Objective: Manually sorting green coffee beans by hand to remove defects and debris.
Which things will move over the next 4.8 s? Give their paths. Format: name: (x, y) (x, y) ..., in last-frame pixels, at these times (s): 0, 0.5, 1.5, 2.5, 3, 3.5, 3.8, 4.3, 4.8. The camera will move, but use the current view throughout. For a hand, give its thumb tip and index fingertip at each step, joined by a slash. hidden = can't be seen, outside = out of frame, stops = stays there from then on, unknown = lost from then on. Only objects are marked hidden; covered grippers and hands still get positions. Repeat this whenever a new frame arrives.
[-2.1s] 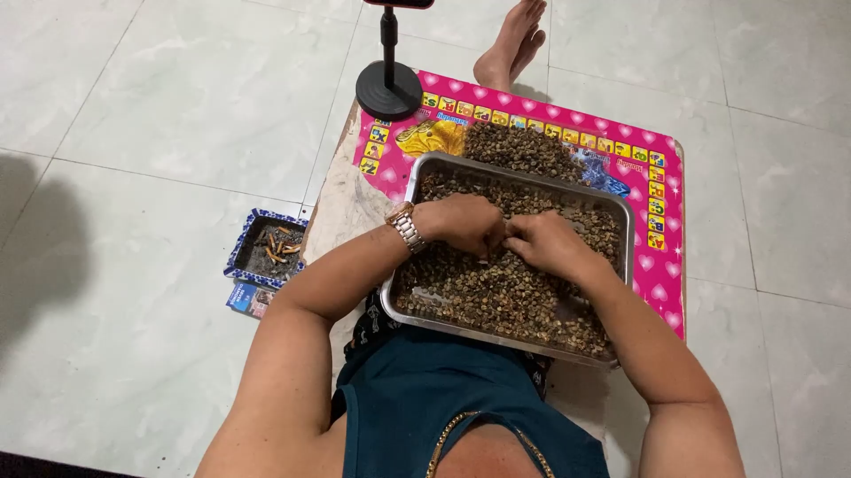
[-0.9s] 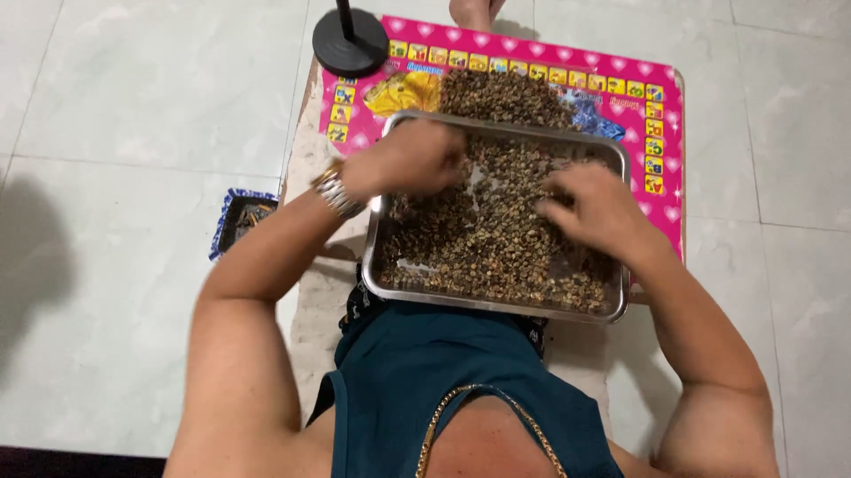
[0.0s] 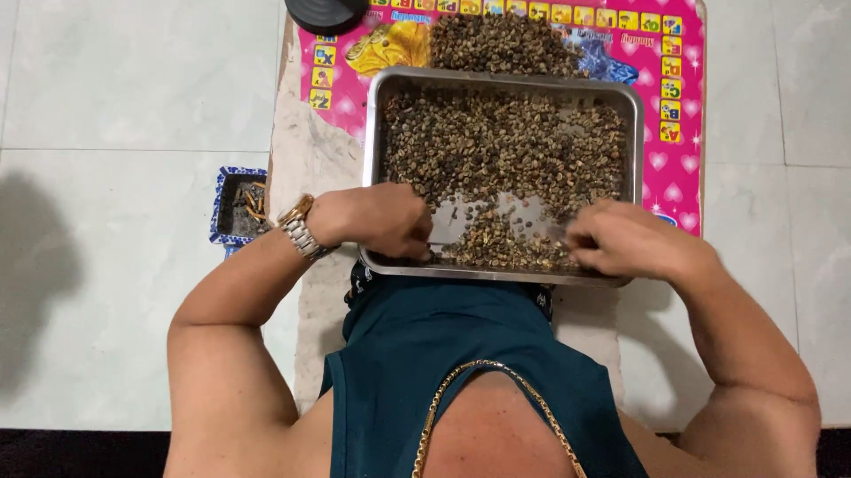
green coffee beans: (500, 166) (495, 185) (495, 188) (494, 183) (495, 194) (489, 188) (496, 178) stops
left hand: (421, 250)/(416, 250) (475, 141)/(480, 134) (482, 70)/(472, 82) (491, 94)/(493, 103) (478, 116)/(481, 109) (478, 128)/(480, 122) (466, 136)/(477, 131) (465, 116)/(477, 114) (478, 117)/(487, 111)
right hand: (575, 256)/(577, 250) (500, 150)/(506, 142) (496, 153)/(500, 144) (522, 130)/(501, 132) (486, 179)/(468, 174) (489, 168)/(490, 169) (520, 111)/(524, 120) (512, 115)/(502, 101) (508, 124)/(503, 114)

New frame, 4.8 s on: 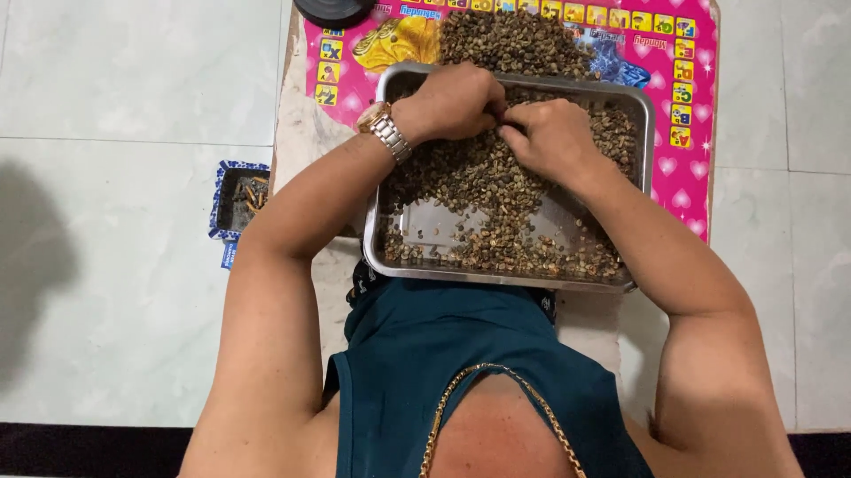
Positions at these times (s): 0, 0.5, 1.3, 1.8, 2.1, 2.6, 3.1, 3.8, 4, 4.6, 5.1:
left hand: (484, 121)/(492, 115) (510, 98)/(503, 104) (474, 142)/(473, 139) (468, 119)/(483, 113) (475, 129)/(483, 126) (494, 86)/(467, 103) (460, 119)/(471, 115) (506, 121)/(493, 130) outside/(519, 21) (461, 123)/(470, 86) (474, 164)/(480, 153)
right hand: (514, 129)/(509, 119) (519, 133)/(520, 127) (522, 108)/(525, 114) (527, 125)/(521, 113) (522, 132)/(513, 132) (514, 171)/(510, 164) (500, 187)/(497, 181) (556, 81)/(543, 105) (571, 21)/(550, 64) (575, 130)/(582, 91) (508, 168)/(505, 135)

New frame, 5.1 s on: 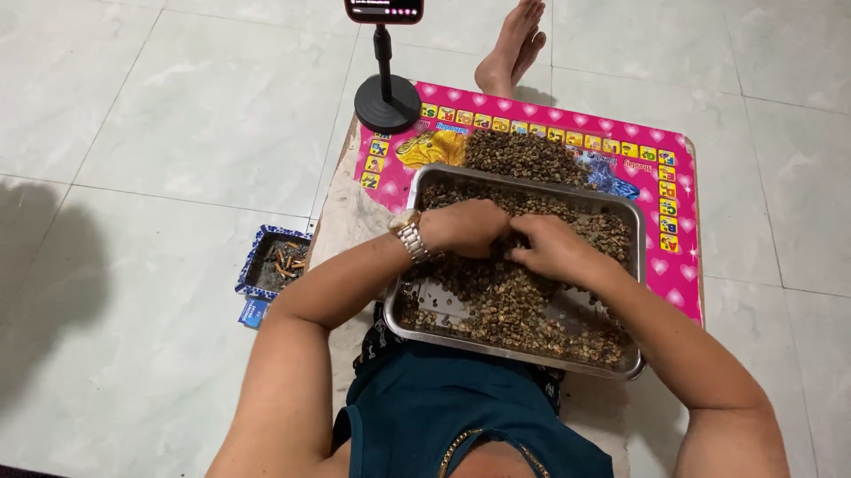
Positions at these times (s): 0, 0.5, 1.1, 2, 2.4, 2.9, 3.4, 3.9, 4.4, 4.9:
left hand: (483, 250)/(488, 240) (502, 220)/(507, 224) (484, 236)/(487, 235) (492, 247)/(493, 240) (508, 203)/(495, 209) (495, 241)/(491, 237) (510, 214)/(503, 221) (493, 274)/(492, 262) (510, 246)/(488, 249) (518, 217)/(515, 217)
right hand: (513, 254)/(510, 227) (519, 220)/(512, 216) (511, 241)/(514, 230) (535, 220)/(524, 227) (516, 245)/(512, 242) (535, 216)/(530, 222) (548, 218)/(537, 221) (519, 256)/(516, 253) (526, 218)/(528, 234) (522, 216)/(520, 235)

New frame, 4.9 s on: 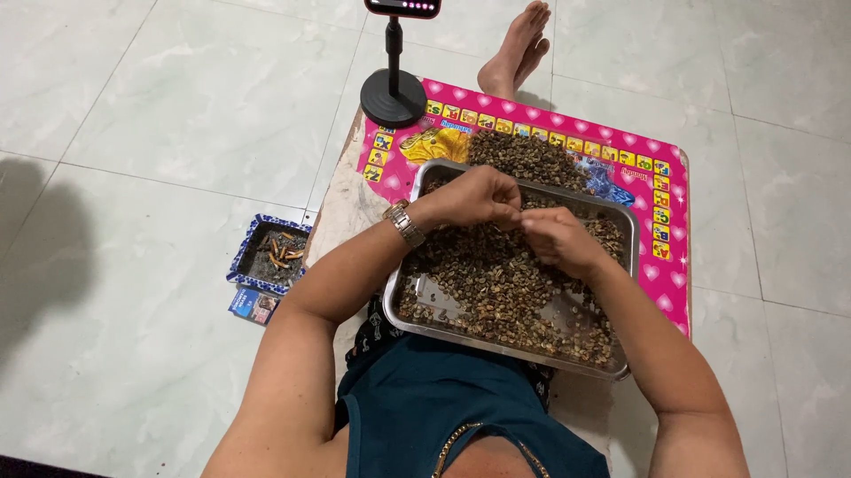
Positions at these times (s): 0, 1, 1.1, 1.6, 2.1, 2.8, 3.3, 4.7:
left hand: (520, 217)/(516, 217) (542, 106)/(524, 131) (535, 147)/(533, 150) (473, 219)/(475, 207) (500, 239)/(497, 242) (521, 157)/(525, 152) (504, 243)/(504, 245) (498, 229)/(495, 235)
right hand: (522, 217)/(519, 234) (546, 203)/(537, 215) (564, 176)/(554, 183) (543, 200)/(538, 186) (520, 260)/(524, 260) (531, 237)/(523, 231) (521, 247)/(524, 229) (508, 243)/(502, 237)

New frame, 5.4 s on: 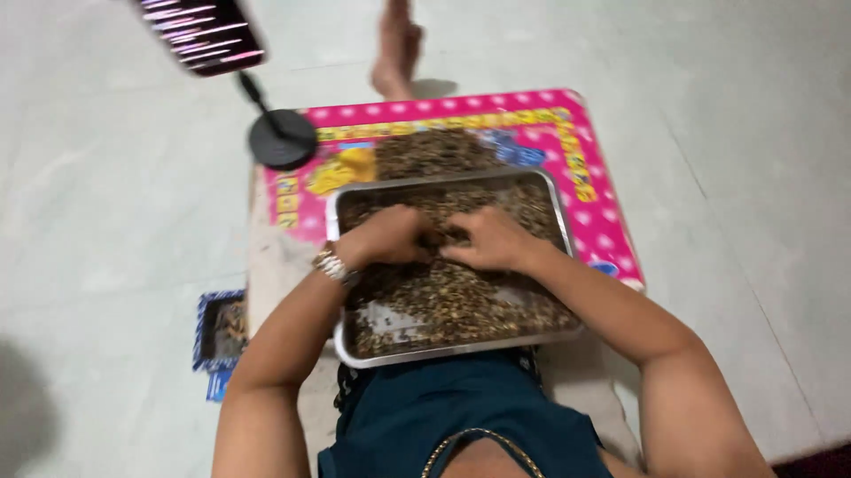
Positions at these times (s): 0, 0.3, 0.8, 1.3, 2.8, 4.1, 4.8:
green coffee beans: (452, 279) (448, 279) (444, 272) (444, 265) (437, 264) (434, 271) (442, 268)
left hand: (429, 262)/(429, 247) (430, 241)/(427, 240) (433, 240)/(429, 235) (427, 228)/(424, 227) (407, 104)/(411, 100) (415, 202)/(406, 214) (423, 228)/(424, 230)
right hand: (447, 246)/(448, 227) (446, 242)/(453, 240) (448, 229)/(451, 231) (453, 225)/(461, 228) (451, 210)/(489, 224) (451, 232)/(449, 231) (450, 231)/(449, 223)

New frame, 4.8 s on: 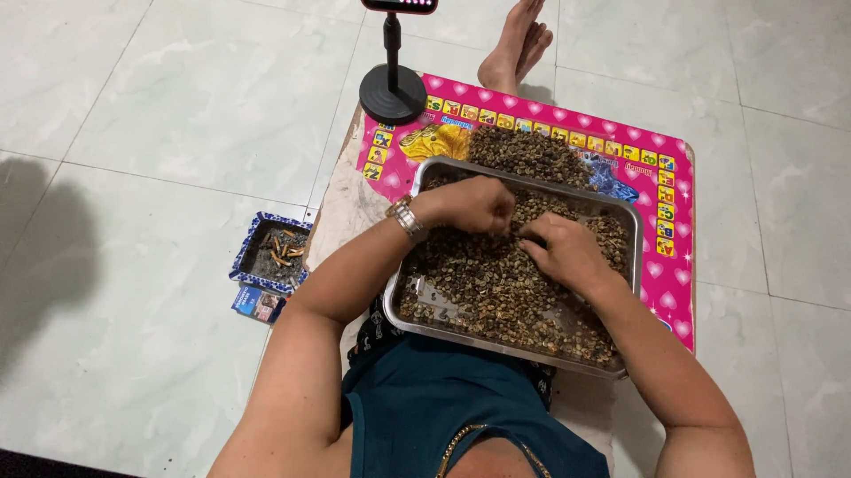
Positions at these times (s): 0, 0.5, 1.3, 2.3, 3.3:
left hand: (506, 227)/(504, 229) (496, 233)/(500, 224) (493, 236)/(490, 228) (491, 236)/(488, 236) (510, 174)/(503, 184)
right hand: (525, 239)/(526, 232) (533, 226)/(530, 225) (522, 241)/(523, 235) (526, 232)/(527, 225) (540, 226)/(538, 225)

